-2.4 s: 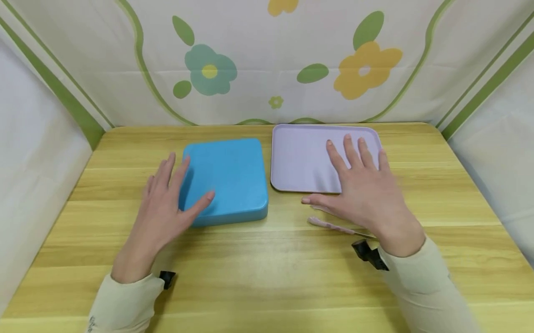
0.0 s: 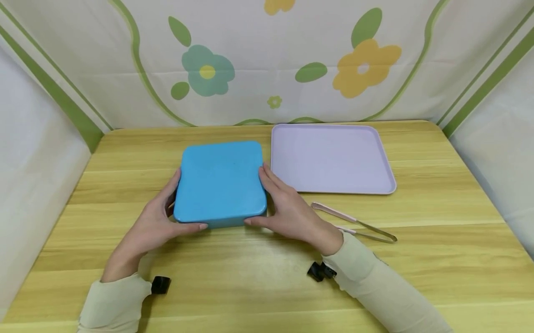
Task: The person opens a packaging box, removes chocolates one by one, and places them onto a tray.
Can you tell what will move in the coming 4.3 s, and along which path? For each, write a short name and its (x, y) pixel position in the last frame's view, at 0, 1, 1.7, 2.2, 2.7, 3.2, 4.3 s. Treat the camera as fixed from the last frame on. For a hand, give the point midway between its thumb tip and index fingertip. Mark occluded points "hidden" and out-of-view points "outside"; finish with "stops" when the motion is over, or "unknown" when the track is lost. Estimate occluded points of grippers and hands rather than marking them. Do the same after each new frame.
blue tin lid: (221, 181) hidden (221, 181) (221, 181) (222, 180) (221, 179) (216, 168)

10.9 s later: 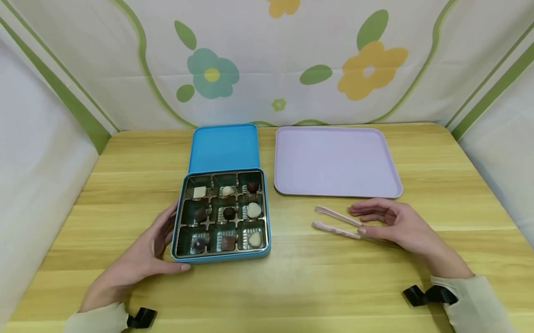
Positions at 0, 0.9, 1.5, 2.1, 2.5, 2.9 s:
pink-tipped metal tongs: (355, 229) (357, 229) (341, 203) (299, 179) (289, 177) (278, 174)
right hand: (358, 219) (357, 235) (342, 207) (303, 181) (291, 179) (279, 175)

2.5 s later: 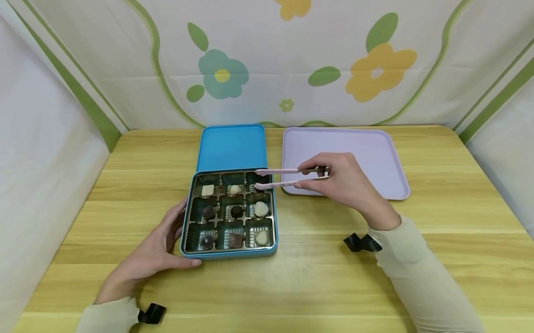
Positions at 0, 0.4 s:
pink-tipped metal tongs: (296, 177) (286, 173)
right hand: (298, 179) (286, 175)

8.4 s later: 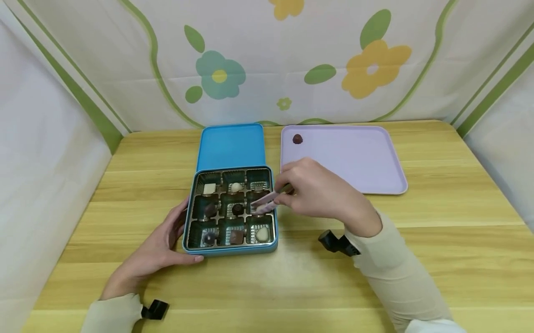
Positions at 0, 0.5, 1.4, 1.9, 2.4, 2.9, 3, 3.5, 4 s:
pink-tipped metal tongs: (276, 199) (291, 184) (321, 163) (332, 158) (337, 152) (335, 154) (335, 154) (344, 154) (336, 155)
white heart-shaped chocolate: hidden (262, 203) (285, 177) (297, 165) (305, 154) (304, 156) stops
right hand: (276, 200) (295, 185) (329, 162) (336, 157) (342, 150) (340, 153) (341, 153) (348, 152) (342, 154)

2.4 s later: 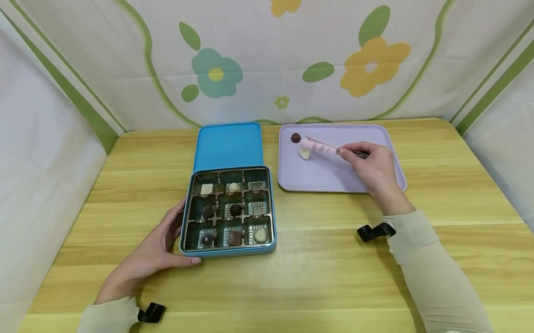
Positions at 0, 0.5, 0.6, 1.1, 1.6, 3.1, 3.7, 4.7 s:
pink-tipped metal tongs: (335, 151) (334, 154) (334, 153) (342, 153) (335, 154) (312, 183) (287, 210) (287, 207)
right hand: (341, 149) (339, 152) (340, 152) (347, 152) (341, 153) (317, 183) (289, 214) (287, 212)

